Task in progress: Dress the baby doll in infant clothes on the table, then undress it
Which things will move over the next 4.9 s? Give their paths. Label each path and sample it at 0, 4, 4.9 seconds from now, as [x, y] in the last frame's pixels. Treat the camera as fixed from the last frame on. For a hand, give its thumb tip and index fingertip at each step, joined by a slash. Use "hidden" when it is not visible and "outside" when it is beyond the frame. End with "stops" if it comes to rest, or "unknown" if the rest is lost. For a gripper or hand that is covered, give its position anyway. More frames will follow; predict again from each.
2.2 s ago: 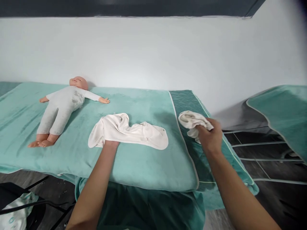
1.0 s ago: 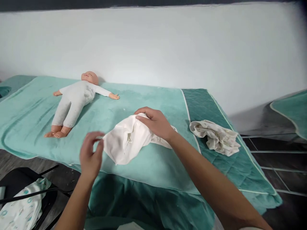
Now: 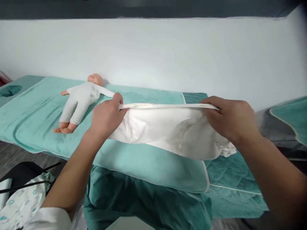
white printed baby shirt: [166, 128] [149, 120] [147, 120]
left hand: [127, 106]/[122, 102] [55, 186]/[42, 193] [113, 112]/[110, 113]
right hand: [207, 108]/[199, 105] [142, 134]/[140, 129] [154, 140]/[159, 142]

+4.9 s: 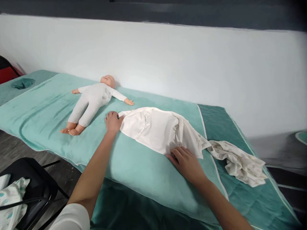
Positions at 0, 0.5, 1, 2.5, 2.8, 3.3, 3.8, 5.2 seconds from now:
white printed baby shirt: [161, 131] [156, 130] [157, 129] [156, 129] [155, 131] [155, 132] [153, 125] [164, 125]
left hand: [123, 116]/[119, 117] [115, 109]/[112, 110] [111, 109]/[110, 109] [116, 118]/[116, 118] [120, 118]/[121, 116] [170, 123]/[173, 121] [177, 117]/[178, 110] [183, 142]/[184, 144]
right hand: [167, 154]/[172, 157] [158, 136]/[159, 140] [140, 112]/[138, 107] [145, 130]/[144, 121] [185, 124]/[184, 121] [204, 124]/[205, 129] [214, 113]/[214, 113] unknown

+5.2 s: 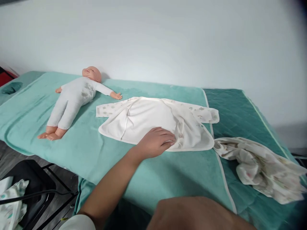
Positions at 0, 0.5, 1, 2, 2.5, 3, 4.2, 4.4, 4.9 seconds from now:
left hand: [175, 143]/[176, 144] [174, 142]/[176, 143] [173, 140]/[175, 141] [118, 103]/[116, 103] [119, 105]/[117, 106] [114, 107]/[114, 104] [130, 137]/[125, 144] [127, 134]/[123, 141] [124, 130]/[121, 137]

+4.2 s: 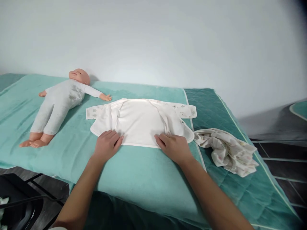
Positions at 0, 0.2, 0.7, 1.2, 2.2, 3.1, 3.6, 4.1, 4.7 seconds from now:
baby doll: [62, 98] [62, 98] [62, 98] [62, 98] [62, 98] [66, 101] [93, 99] [144, 112] [145, 115]
white printed baby shirt: [141, 122] [140, 122] [139, 123] [139, 125] [139, 125] [139, 125] [139, 125] [139, 125] [143, 130]
left hand: [121, 137]/[116, 143] [118, 134]/[114, 141] [115, 131]/[112, 137] [113, 125]/[110, 117] [122, 116]/[124, 108] [48, 108]/[54, 105] [78, 102]/[87, 102] [137, 119]/[136, 116] [121, 114]/[123, 113]
right hand: [157, 136]/[164, 144] [157, 136]/[163, 144] [160, 134]/[164, 142] [156, 117]/[159, 107] [157, 119]/[160, 109] [81, 84]/[91, 84] [101, 74]/[115, 73] [148, 86]/[156, 82] [111, 108]/[113, 102]

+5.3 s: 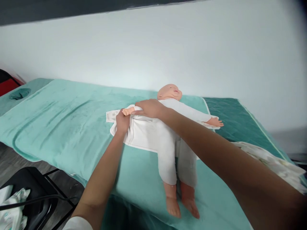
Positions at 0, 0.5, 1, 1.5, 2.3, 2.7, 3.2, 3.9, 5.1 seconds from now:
baby doll: [174, 124] [175, 124] [175, 124] [174, 123] [173, 125] [164, 121] [160, 124] [160, 123] [150, 119]
white printed baby shirt: [150, 133] [149, 132] [149, 133] [147, 132] [146, 132] [139, 126] [159, 130] [153, 126] hidden
left hand: [129, 113]/[129, 115] [125, 110]/[124, 112] [131, 111]/[133, 112] [129, 113]/[129, 113] [134, 112]/[133, 115] [148, 100]/[146, 105] [176, 100]/[170, 104] [176, 103]/[173, 102] [178, 111]/[182, 111]
right hand: [132, 113]/[139, 112] [134, 114]/[141, 113] [137, 113]/[139, 109] [138, 113]/[142, 107] [193, 112]/[193, 109] [184, 116]/[184, 105] [178, 119]/[177, 107] [178, 120]/[179, 108] unknown

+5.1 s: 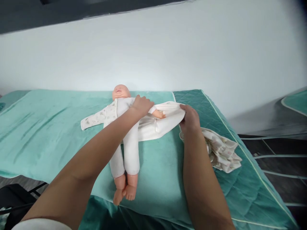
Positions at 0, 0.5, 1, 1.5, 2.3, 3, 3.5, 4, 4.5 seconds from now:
white printed baby shirt: hidden [146, 125] [130, 120] [125, 121] [125, 121] [128, 115] [129, 115] [127, 115] [125, 115]
left hand: [144, 109]/[149, 108] [149, 109]/[153, 106] [122, 101]/[126, 100] [107, 142]/[108, 135] [102, 129]/[107, 127] [114, 109]/[118, 108] [86, 109]/[88, 106] [92, 119]/[87, 114] [111, 135]/[112, 134]

